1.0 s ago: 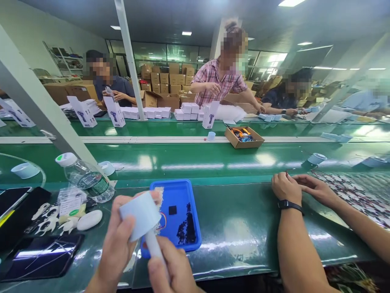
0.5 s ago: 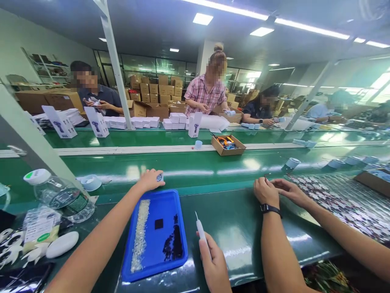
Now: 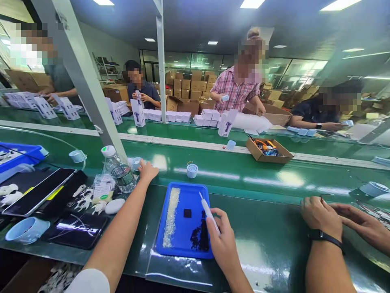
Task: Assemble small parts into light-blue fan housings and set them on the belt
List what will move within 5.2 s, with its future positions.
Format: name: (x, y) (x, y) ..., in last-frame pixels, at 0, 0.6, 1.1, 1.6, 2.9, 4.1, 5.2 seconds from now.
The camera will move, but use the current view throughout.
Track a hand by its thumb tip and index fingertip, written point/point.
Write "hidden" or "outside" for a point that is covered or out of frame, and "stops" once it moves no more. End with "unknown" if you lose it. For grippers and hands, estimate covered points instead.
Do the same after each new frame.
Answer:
white pen-shaped screwdriver: (209, 214) (188, 207) (183, 217) (187, 208) (207, 217) (183, 240) outside
light-blue fan housing: (137, 164) (146, 181) (137, 205) (134, 211) (136, 222) (140, 226) (143, 243)
left hand: (156, 169)/(149, 166) (157, 184)/(155, 190) (145, 208)/(137, 216) (141, 214)/(138, 216) (135, 215)/(133, 225) (147, 221)/(147, 226) (134, 226)/(137, 261)
right hand: (208, 218)/(208, 213) (186, 206)/(185, 206) (179, 214)/(182, 220) (185, 209)/(184, 209) (205, 215)/(203, 216) (184, 244)/(184, 236) (286, 215)/(296, 223)

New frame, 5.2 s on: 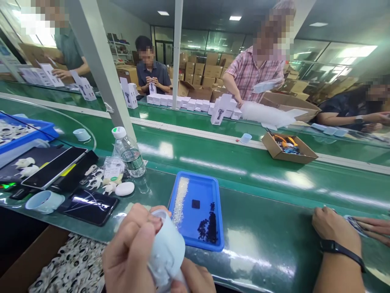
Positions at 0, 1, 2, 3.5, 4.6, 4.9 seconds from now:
white pen-shaped screwdriver: (180, 278) (188, 233) (235, 220) (202, 214) (199, 212) (198, 212)
light-blue fan housing: (165, 248) (196, 213) (194, 158) stops
left hand: (148, 218)/(152, 257) (182, 204)/(179, 198) (186, 164)/(186, 155) (163, 165)/(165, 165) stops
right hand: (310, 218)/(321, 228) (186, 242)/(179, 230) (233, 225)/(226, 219) (200, 212)/(199, 213) stops

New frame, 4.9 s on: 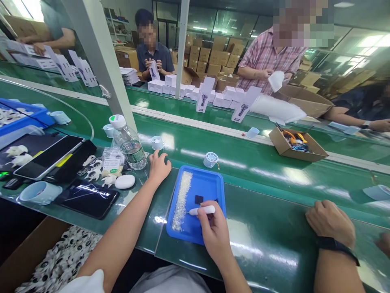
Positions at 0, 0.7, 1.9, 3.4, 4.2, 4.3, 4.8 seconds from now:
white pen-shaped screwdriver: (202, 211) (226, 212) (228, 216) (220, 223) (214, 206) (210, 204) (211, 216)
light-blue fan housing: (157, 143) (163, 144) (152, 191) (182, 209) (146, 198) (149, 197) (160, 204)
left hand: (167, 162)/(167, 157) (170, 156)/(170, 153) (146, 185)/(148, 181) (179, 200)/(174, 206) (143, 190)/(141, 189) (144, 190)/(143, 190) (153, 196)/(154, 200)
right hand: (202, 211)/(200, 210) (225, 210)/(222, 211) (225, 213)/(224, 217) (224, 228)/(227, 221) (211, 205)/(210, 204) (206, 207)/(205, 206) (216, 219)/(217, 211)

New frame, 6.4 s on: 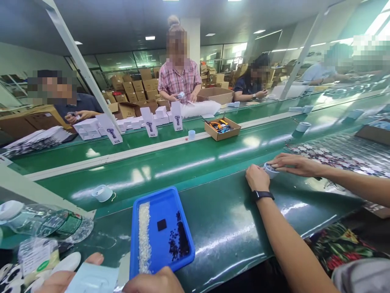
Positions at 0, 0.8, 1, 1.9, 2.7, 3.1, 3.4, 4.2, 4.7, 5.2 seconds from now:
white pen-shaped screwdriver: hidden (142, 273) (167, 219) (193, 195) (197, 190) (197, 189) (197, 193) (158, 203) (155, 217) (156, 215)
light-blue fan housing: hidden (91, 260) (116, 228) (156, 175) stops
light-blue fan housing: (102, 193) (102, 193) (102, 193) (123, 192) (130, 187) (134, 185) (137, 186) (136, 172) (135, 167) (133, 167)
right hand: (201, 205)/(194, 210) (241, 161)/(240, 173) (227, 169)/(219, 177) (189, 196)/(190, 193) (194, 188)/(193, 188) (195, 188)/(193, 188) (195, 190)/(196, 190) (157, 196)/(159, 198) (153, 216)/(154, 217) (152, 215)/(153, 216)

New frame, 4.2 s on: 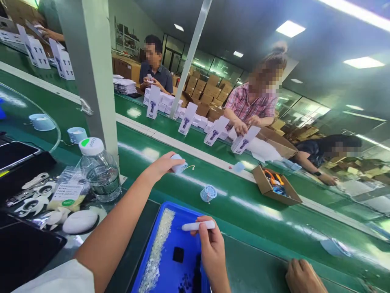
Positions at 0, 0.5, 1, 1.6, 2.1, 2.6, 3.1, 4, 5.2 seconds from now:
white pen-shaped screwdriver: (198, 226) (186, 239) (191, 240) (202, 255) (202, 257) (203, 251) (217, 231) (195, 243) (231, 225)
light-blue fan housing: (179, 164) (183, 163) (182, 164) (186, 165) (185, 165) (190, 165) (225, 182) (227, 184) (252, 202)
left hand: (186, 160)/(181, 159) (191, 162)/(187, 159) (191, 162)/(186, 159) (194, 162)/(189, 157) (193, 161)/(188, 157) (197, 160)/(191, 159) (216, 175)/(205, 174) (215, 176)/(207, 176) (223, 186)/(209, 182)
right hand: (204, 220)/(199, 219) (186, 237)/(183, 237) (186, 236)/(186, 238) (195, 242)/(201, 259) (221, 218)/(222, 221) (192, 241)/(196, 254) (219, 226)/(212, 232) (191, 242)/(191, 243) (231, 228)/(230, 220)

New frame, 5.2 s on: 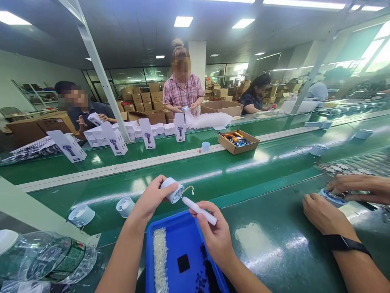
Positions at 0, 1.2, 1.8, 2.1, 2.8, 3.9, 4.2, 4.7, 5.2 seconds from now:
white pen-shaped screwdriver: (199, 211) (194, 220) (201, 198) (201, 198) (187, 227) (198, 245) (197, 248) (194, 242) (202, 207)
light-blue fan housing: (173, 190) hidden (184, 191) (187, 197) stops
light-blue fan housing: (126, 207) (126, 207) (126, 207) (156, 197) (143, 212) (131, 220) (137, 218) (145, 205) (175, 193)
left hand: (178, 182)/(170, 186) (188, 181)/(181, 200) (177, 192)/(175, 182) (159, 193)/(159, 188) (151, 205)/(154, 198) (152, 209)/(155, 199) (154, 208)/(155, 199) (161, 191)/(156, 182) (173, 179)/(173, 183)
right hand: (200, 213)/(198, 207) (193, 220)/(183, 220) (200, 198)/(196, 207) (203, 199)/(195, 203) (185, 227)/(184, 226) (188, 234)/(197, 247) (186, 237)/(199, 250) (185, 234)/(196, 248) (202, 208)/(199, 204)

